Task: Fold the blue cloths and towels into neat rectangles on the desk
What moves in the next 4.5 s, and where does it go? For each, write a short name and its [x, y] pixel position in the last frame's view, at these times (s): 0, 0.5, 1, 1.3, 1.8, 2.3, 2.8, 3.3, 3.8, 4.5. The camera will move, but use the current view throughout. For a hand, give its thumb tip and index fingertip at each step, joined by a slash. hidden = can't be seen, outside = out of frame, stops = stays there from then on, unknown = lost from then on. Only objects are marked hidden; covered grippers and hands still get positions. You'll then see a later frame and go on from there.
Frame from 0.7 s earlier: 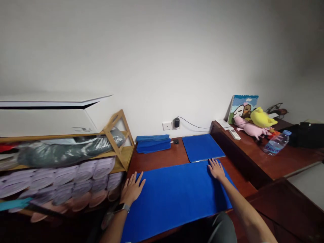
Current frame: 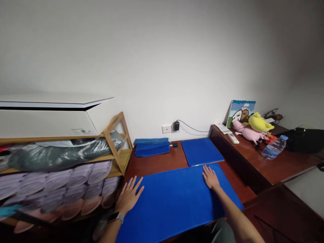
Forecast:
left hand: [142, 187]/[141, 177] [141, 187]/[140, 178] [147, 187]/[146, 178] [142, 189]/[141, 179] [142, 189]/[141, 179] [152, 184]/[152, 175] [137, 189]/[136, 179] unknown
right hand: [203, 173]/[203, 166] [214, 169]/[213, 164] [171, 183]/[171, 173] [212, 173]/[212, 167] [211, 172]/[212, 165] [190, 175]/[190, 167] [213, 171]/[215, 166] [215, 176]/[213, 170] [203, 197]/[200, 192] [179, 180]/[179, 172]

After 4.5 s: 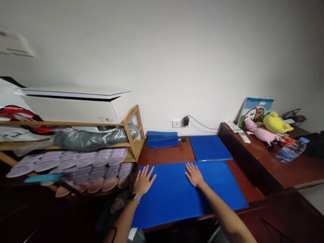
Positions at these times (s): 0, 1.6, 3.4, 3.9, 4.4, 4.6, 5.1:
blue towel with white tag: [185, 192] [186, 192] [184, 190] [178, 196] [158, 205] stops
left hand: [156, 174]/[154, 166] [156, 185]/[154, 174] [235, 199]/[236, 196] [216, 193]/[211, 197] [133, 224]/[136, 222] [122, 231]/[126, 230] [120, 234]/[126, 230]
right hand: [186, 172]/[186, 164] [209, 172]/[208, 164] unknown

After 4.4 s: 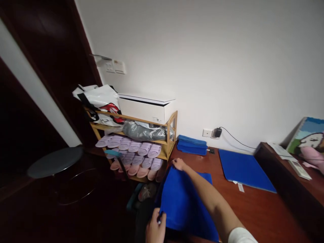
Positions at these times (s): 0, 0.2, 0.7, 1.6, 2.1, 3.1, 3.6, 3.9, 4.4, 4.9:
blue towel with white tag: [186, 205] [182, 202] [185, 202] [209, 184] [216, 204] [205, 192] [200, 190] [193, 193] [194, 191] [194, 195]
left hand: [163, 212]/[164, 212] [153, 214]/[155, 215] [152, 215]/[155, 215] [173, 165]/[173, 167] [178, 167]/[175, 168] [187, 149]/[185, 150] [190, 189]/[191, 180] [190, 208]/[189, 200] [184, 187]/[183, 177] [183, 196]/[182, 184]
right hand: [173, 161]/[172, 163] [170, 169]/[168, 166] [176, 165]/[173, 164] [243, 162]/[235, 158] [270, 185]/[261, 179] [226, 156]/[224, 154] [205, 197]/[208, 187] [208, 193]/[205, 181] [211, 190]/[211, 180] [210, 178]/[213, 171]

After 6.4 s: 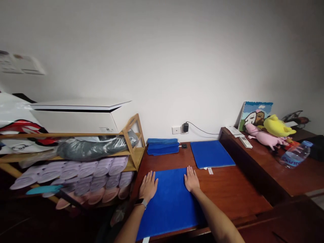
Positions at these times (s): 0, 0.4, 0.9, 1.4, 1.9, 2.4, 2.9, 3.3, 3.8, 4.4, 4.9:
left hand: [157, 179]/[155, 171] [178, 178]/[178, 170] [160, 179]/[157, 172] [183, 177]/[183, 169] [156, 180]/[154, 173] [160, 178]/[158, 170] [163, 181]/[161, 173] [158, 181]/[155, 173] [178, 182]/[178, 173] [156, 189]/[153, 180] [169, 188]/[168, 177]
right hand: [185, 174]/[187, 167] [186, 174]/[188, 167] [185, 176]/[187, 168] [185, 177]/[187, 169] [185, 177]/[187, 169] [185, 175]/[187, 168] [185, 176]/[187, 168] [185, 177]/[187, 169] [185, 180]/[187, 172] [186, 181]/[188, 173] [187, 187]/[188, 177]

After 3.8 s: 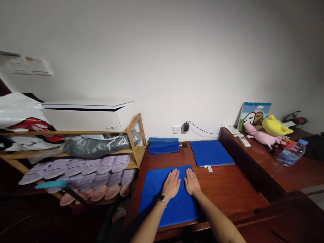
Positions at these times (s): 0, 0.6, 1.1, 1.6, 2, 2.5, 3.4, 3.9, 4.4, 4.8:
left hand: [178, 179]/[178, 171] [157, 186]/[154, 177] [169, 185]/[169, 174] [156, 192]/[155, 182] [154, 193]/[152, 183] [179, 194]/[179, 183] [187, 196]/[187, 185] [149, 204]/[146, 193] [168, 201]/[168, 188] [161, 206]/[161, 193]
right hand: [185, 178]/[187, 170] [186, 179]/[188, 171] [187, 184]/[188, 175] [187, 184]/[188, 175] [188, 190]/[189, 180] [188, 190]/[188, 180] [188, 195]/[188, 185] [188, 195]/[189, 184] [187, 203]/[189, 191] [187, 203]/[188, 191]

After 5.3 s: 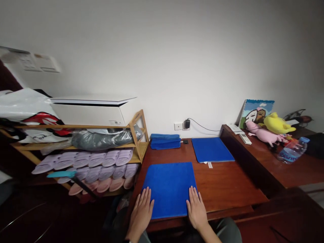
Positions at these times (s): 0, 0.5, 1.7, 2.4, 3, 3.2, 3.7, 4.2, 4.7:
left hand: [153, 200]/[152, 187] [170, 193]/[169, 183] [159, 185]/[156, 176] [179, 178]/[179, 170] [158, 180]/[156, 172] [157, 179]/[155, 171] [170, 172]/[169, 165] [157, 173]/[155, 166] [179, 172]/[179, 164]
right hand: [186, 200]/[188, 188] [187, 199]/[189, 188] [186, 184]/[188, 176] [185, 177]/[187, 169] [184, 171]/[186, 165] [184, 170]/[186, 163] stops

